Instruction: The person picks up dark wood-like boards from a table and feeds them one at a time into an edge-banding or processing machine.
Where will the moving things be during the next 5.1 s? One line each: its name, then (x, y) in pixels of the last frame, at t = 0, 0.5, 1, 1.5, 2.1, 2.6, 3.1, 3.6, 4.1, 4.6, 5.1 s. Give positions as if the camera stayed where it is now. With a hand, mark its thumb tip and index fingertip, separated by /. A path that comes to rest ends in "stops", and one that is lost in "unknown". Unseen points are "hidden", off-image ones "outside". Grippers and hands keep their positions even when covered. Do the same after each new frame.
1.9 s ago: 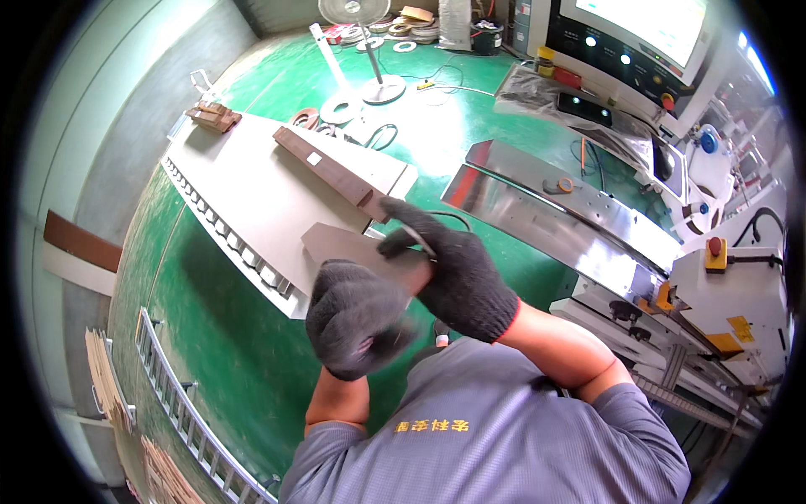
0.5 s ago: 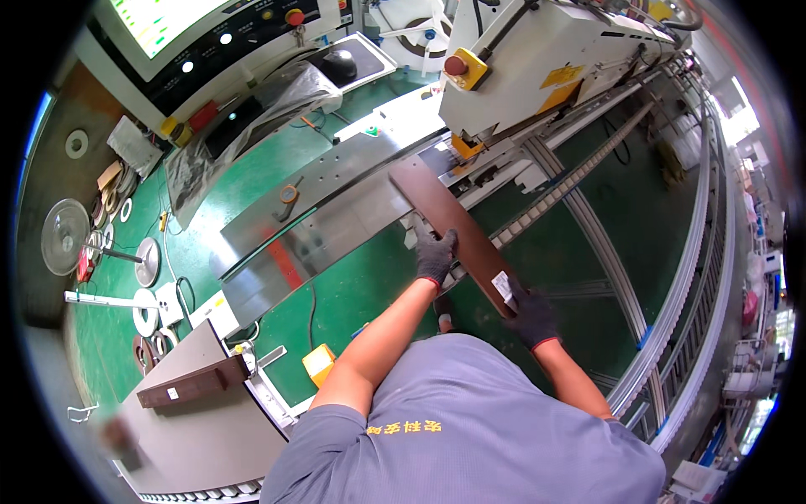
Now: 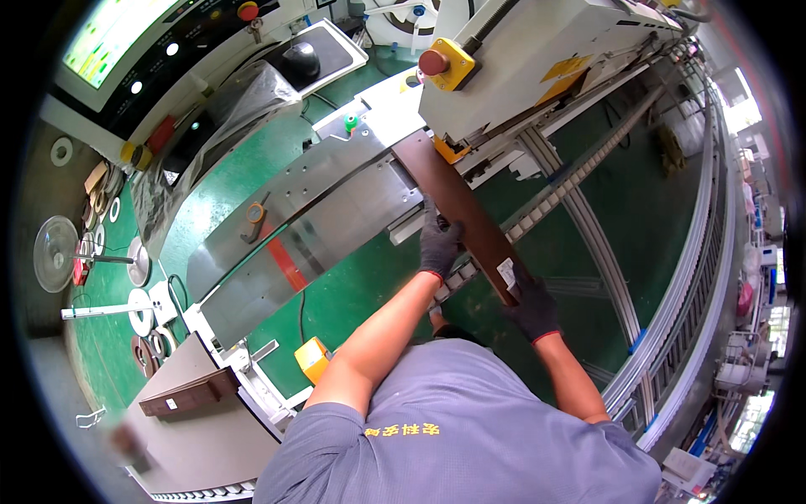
dark brown board with white label: (463, 214) (524, 194) (585, 209) (563, 217) hidden hidden hidden hidden hidden hidden hidden
dark brown board with white label: (184, 397) (184, 397) (184, 397) (190, 394) (253, 410) outside outside outside (261, 403) (387, 277) (452, 219)
small metal scraper blade: hidden hidden hidden (428, 264) (329, 297) (288, 398) (258, 495) hidden hidden hidden hidden
left hand: (461, 224)/(429, 193) (507, 193)/(478, 165) (248, 286)/(241, 282) (227, 389)/(231, 385) (328, 378)/(327, 377) outside outside (271, 497)/outside (244, 406)/(243, 391) (399, 255)/(389, 237) (451, 231)/(422, 194)
right hand: (504, 310)/(518, 262) (544, 272)/(555, 228) (545, 249)/(547, 225) (437, 279)/(415, 238) (346, 303)/(307, 287) (272, 464)/(239, 478) (270, 498)/outside (272, 489)/(222, 495) (340, 350)/(308, 309) (459, 329)/(464, 278) (489, 298)/(500, 257)

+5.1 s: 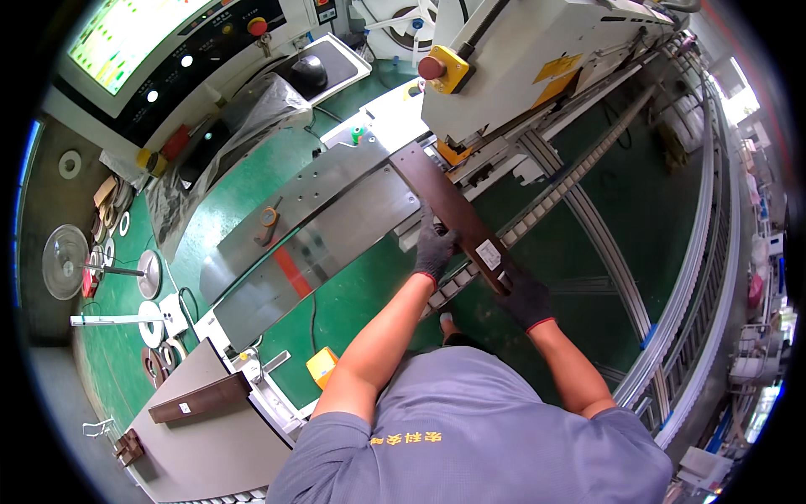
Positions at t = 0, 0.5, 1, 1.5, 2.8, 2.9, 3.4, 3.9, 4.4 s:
dark brown board with white label: (456, 214) (514, 184) (605, 193) (599, 198) hidden hidden hidden hidden hidden
dark brown board with white label: (198, 402) (198, 402) (197, 399) (196, 395) (259, 460) (246, 478) outside outside (226, 494)
small metal scraper blade: hidden hidden hidden (445, 289) hidden hidden outside outside hidden
left hand: (457, 232)/(428, 198) (494, 206)/(463, 178) (480, 174)/(478, 159) (256, 389)/(254, 386) (332, 438)/(332, 439) (318, 475)/(320, 477) outside outside (240, 468)/(242, 462)
right hand: (497, 297)/(505, 256) (529, 268)/(536, 232) (553, 221)/(566, 205) (449, 299)/(447, 283) (339, 312)/(332, 306) (322, 335)/(306, 329) outside outside (303, 389)/(265, 365)

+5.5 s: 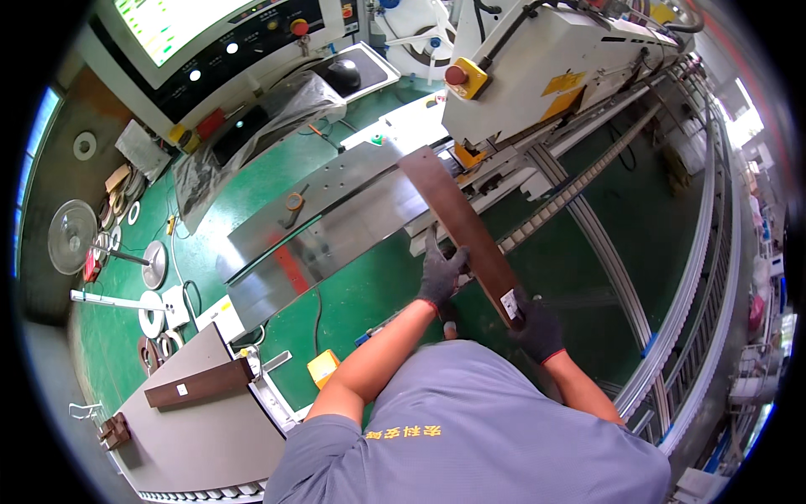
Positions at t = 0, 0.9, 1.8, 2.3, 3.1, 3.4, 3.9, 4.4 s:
dark brown board with white label: (463, 231) (518, 197) (571, 184) hidden hidden hidden hidden hidden
dark brown board with white label: (195, 384) (195, 384) (196, 382) (206, 395) outside outside outside outside
small metal scraper blade: hidden hidden (477, 269) hidden hidden outside (258, 486) (257, 451)
left hand: (464, 251)/(444, 229) (502, 210)/(469, 185) (251, 378)/(258, 386) (280, 380)/(284, 377) outside outside outside outside
right hand: (509, 330)/(517, 288) (545, 282)/(549, 250) (483, 281)/(471, 249) (418, 282)/(396, 259) (307, 382)/(273, 397) (286, 497)/outside (270, 494)/(229, 502) (285, 463)/(214, 455)

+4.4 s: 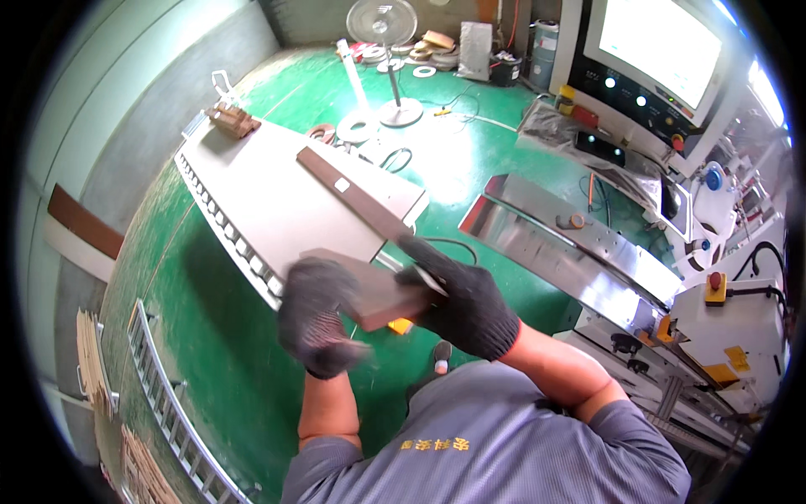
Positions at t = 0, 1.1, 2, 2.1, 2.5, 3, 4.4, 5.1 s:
dark brown board with white label: (371, 287) (629, 323) (669, 373) (670, 377) (670, 433) (686, 442) hidden hidden
dark brown board with white label: (354, 195) (354, 195) (354, 195) (354, 195) (354, 195) (354, 195) (305, 316) (363, 291)
small metal scraper blade: (431, 280) hidden hidden hidden hidden (584, 373) (341, 303) (395, 273)
left hand: (353, 311)/(333, 287) (592, 347)/(591, 336) (622, 375)/(633, 344) (626, 377)/(636, 345) (640, 346)/(645, 343) (376, 251)/(388, 248) (329, 312)/(293, 320) (402, 308)/(380, 316)
right hand: (414, 311)/(407, 235) (552, 421)/(593, 401) (592, 440)/(621, 426) (596, 441)/(624, 427) (627, 435)/(645, 433) (575, 378)/(596, 365) (352, 306)/(314, 265) (393, 310)/(369, 246)

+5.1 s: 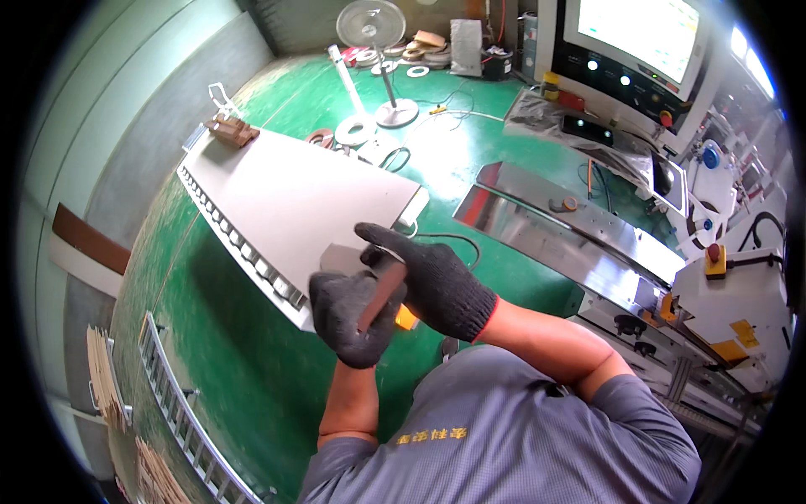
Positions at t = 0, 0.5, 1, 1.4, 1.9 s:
dark brown board with white label: (368, 280) (443, 267) (547, 251) (603, 348) (623, 344)
left hand: (398, 284)/(376, 291) (359, 243)/(377, 236) (551, 270)/(555, 270) (604, 342)/(609, 311) (622, 343)/(628, 313)
right hand: (390, 289)/(366, 228) (524, 305)/(544, 266) (569, 358)/(598, 332) (554, 426)/(583, 413) (578, 416)/(608, 405)

